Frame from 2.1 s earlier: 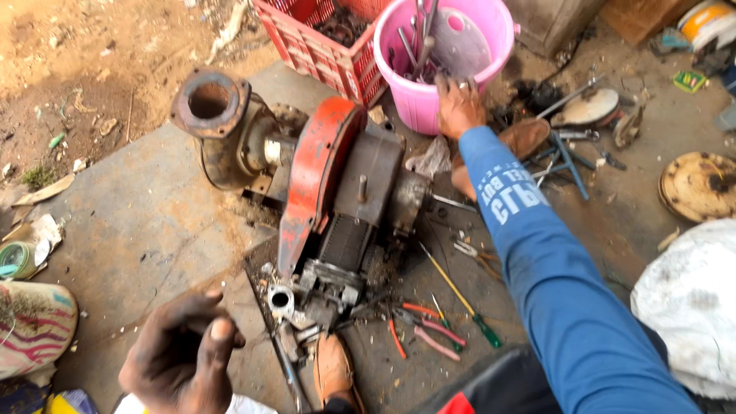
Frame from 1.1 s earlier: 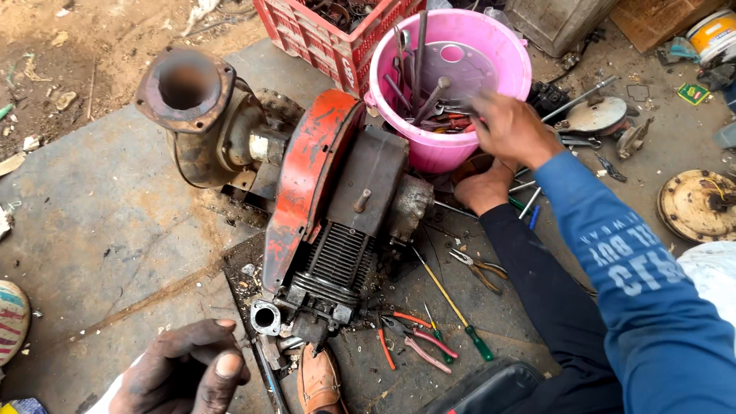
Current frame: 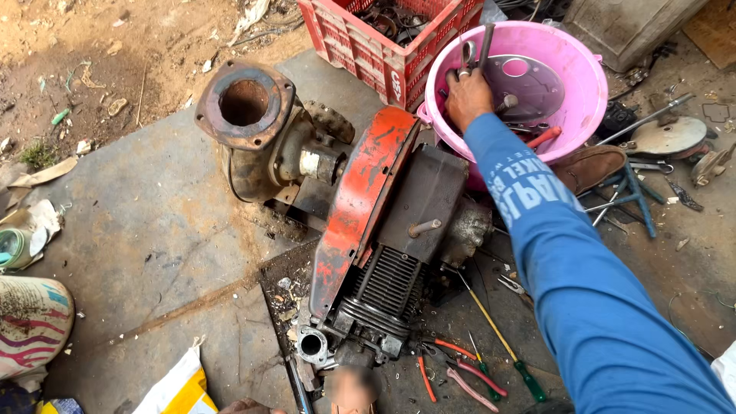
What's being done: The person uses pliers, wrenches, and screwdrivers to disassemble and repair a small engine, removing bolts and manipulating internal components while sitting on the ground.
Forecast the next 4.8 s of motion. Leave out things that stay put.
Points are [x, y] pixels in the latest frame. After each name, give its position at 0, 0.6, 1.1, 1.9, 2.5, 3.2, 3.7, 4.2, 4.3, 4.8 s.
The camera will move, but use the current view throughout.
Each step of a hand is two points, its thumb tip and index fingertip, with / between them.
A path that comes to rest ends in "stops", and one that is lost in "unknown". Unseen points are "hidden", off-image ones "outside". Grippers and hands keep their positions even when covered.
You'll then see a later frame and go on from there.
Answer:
long ring spanner: [466, 64] [510, 4] [685, 368] outside [405, 407] [411, 378] [420, 371] [423, 356] [446, 334] [587, 189]
left hand: [282, 411]/[280, 384] outside/[287, 400] [404, 396]/[400, 339] [439, 380]/[443, 358] [311, 344]/[316, 328] [324, 339]/[323, 318] [311, 330]/[308, 318] [313, 321]/[311, 308] [311, 320]/[311, 307] [310, 331]/[312, 309]
right hand: [457, 98]/[462, 96] [504, 34]/[512, 24] [695, 160]/[676, 176] [462, 393]/[426, 370] [444, 410]/[444, 406] [441, 394]/[438, 378] [444, 394]/[444, 385] [449, 388]/[442, 390] [465, 364]/[451, 366] [558, 213]/[549, 206]

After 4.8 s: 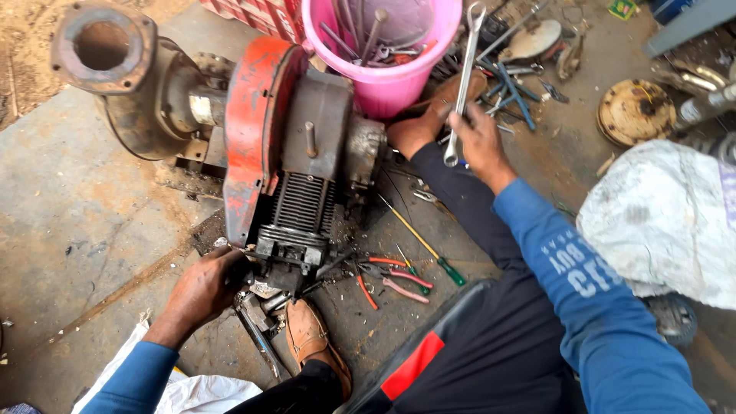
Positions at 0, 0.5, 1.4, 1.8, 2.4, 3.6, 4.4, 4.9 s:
pink plastic tool bucket: [382, 46] [392, 33] [425, 43] [422, 42] [424, 30] [421, 25] [398, 76] [398, 76]
long ring spanner: [465, 83] [426, 33] [447, 81] [436, 92] [411, 94] [411, 94] hidden hidden
open-end wrench: hidden hidden hidden hidden hidden [463, 65] [415, 241] [381, 308]
left hand: [247, 285]/[245, 265] [242, 277]/[239, 261] [420, 142]/[415, 105] [427, 155]/[420, 115] [433, 161]/[424, 113] [430, 149]/[427, 106] [305, 222]/[330, 192] [242, 274]/[244, 260]
right hand: [453, 117]/[448, 113] [431, 67]/[437, 58] [440, 115]/[434, 111] [441, 108]/[449, 106] [423, 71]/[418, 43] [478, 66]/[482, 61] [424, 268]/[405, 254] [393, 311]/[393, 296]

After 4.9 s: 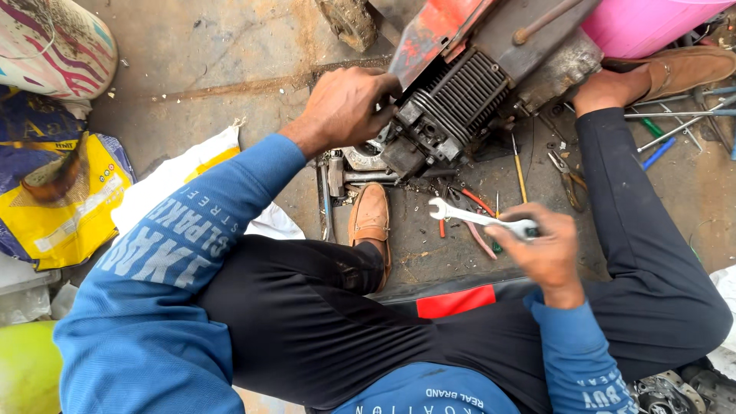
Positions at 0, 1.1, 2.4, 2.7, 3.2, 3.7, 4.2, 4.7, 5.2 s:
open-end wrench: [481, 220] [451, 177] [446, 170] [452, 184] [451, 177] [456, 178] [458, 184] [431, 193] [360, 145]
left hand: [387, 109]/[394, 98] [399, 109]/[400, 98] [378, 141]/[369, 87] [417, 149]/[443, 111] [435, 176]/[458, 156] [436, 164]/[459, 154] [408, 83]/[383, 27] [396, 86]/[381, 65] [388, 85]/[388, 61]
right hand: [493, 228]/[501, 216] [448, 184]/[449, 184] [446, 177]/[451, 196] [459, 182]/[452, 200] [457, 180]/[446, 190] [459, 187]/[454, 199] [469, 184]/[449, 183] [425, 170]/[423, 162] [367, 124]/[349, 125]

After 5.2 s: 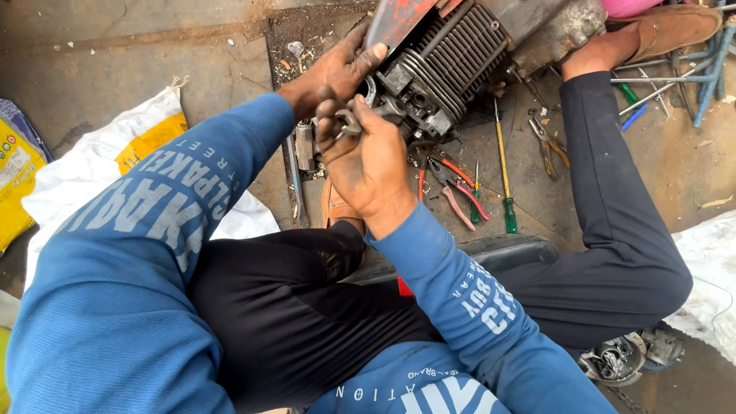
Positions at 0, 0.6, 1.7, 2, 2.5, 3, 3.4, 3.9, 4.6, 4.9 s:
open-end wrench: [354, 122] [441, 180] [434, 151] [430, 151] [437, 151] [390, 124] [374, 122] [370, 120] [339, 151] [420, 172]
left hand: [386, 50]/[379, 21] [389, 56]/[373, 25] [385, 46]/[374, 25] [374, 48]/[357, 22] [372, 39]/[356, 16] [385, 32]/[370, 7] [388, 42]/[368, 5] [391, 42]/[373, 6] [390, 44]/[368, 3] [387, 42]/[361, 5]
right hand: [362, 96]/[343, 97] [445, 186]/[443, 180] [440, 157]/[436, 152] [441, 153]/[437, 166] [448, 159]/[439, 166] [378, 111]/[357, 106] [349, 104]/[331, 106] [340, 104]/[330, 102] [311, 153]/[302, 159] [414, 191]/[414, 194]

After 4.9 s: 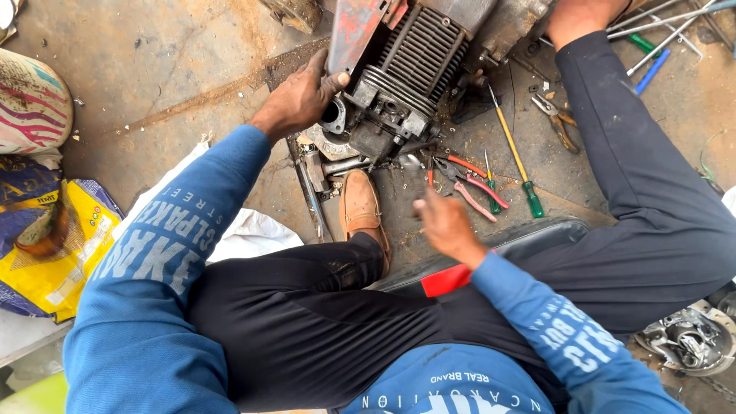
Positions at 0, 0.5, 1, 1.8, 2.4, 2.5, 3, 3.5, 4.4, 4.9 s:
open-end wrench: [421, 181] [420, 163] [419, 160] [432, 170] [493, 171] stops
left hand: [348, 77]/[326, 48] [347, 79]/[323, 49] [348, 79]/[324, 49] [377, 158]/[371, 135] [416, 149]/[403, 151] [413, 150]/[409, 155] [398, 148]/[409, 148] [399, 146]/[415, 150] [394, 143]/[421, 158] [403, 148]/[424, 153]
right hand: [418, 201]/[421, 203] [429, 170]/[431, 166] [422, 167]/[422, 164] [458, 184]/[451, 172] [502, 180]/[501, 167] [503, 181]/[500, 170] [502, 180]/[499, 169] [500, 184]/[496, 171] stops

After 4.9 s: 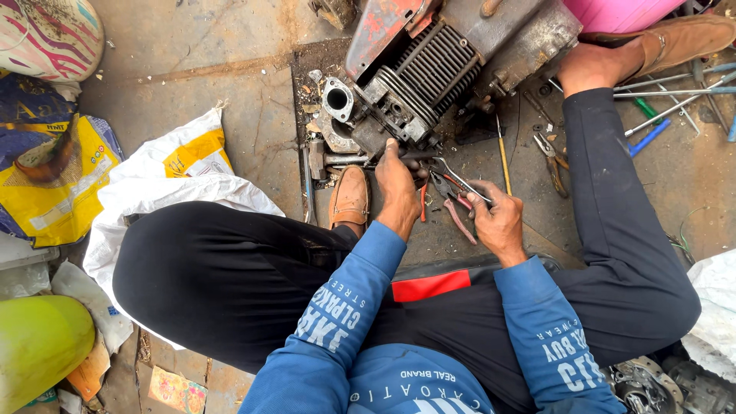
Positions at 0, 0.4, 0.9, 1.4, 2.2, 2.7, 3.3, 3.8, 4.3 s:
left hand: [387, 141]/[406, 150] [387, 140]/[407, 149] [386, 137]/[404, 152] [383, 140]/[402, 152] [395, 140]/[385, 140] [400, 144]/[389, 140] [402, 140]/[388, 138] [405, 142]/[392, 140] [408, 142]/[395, 141]

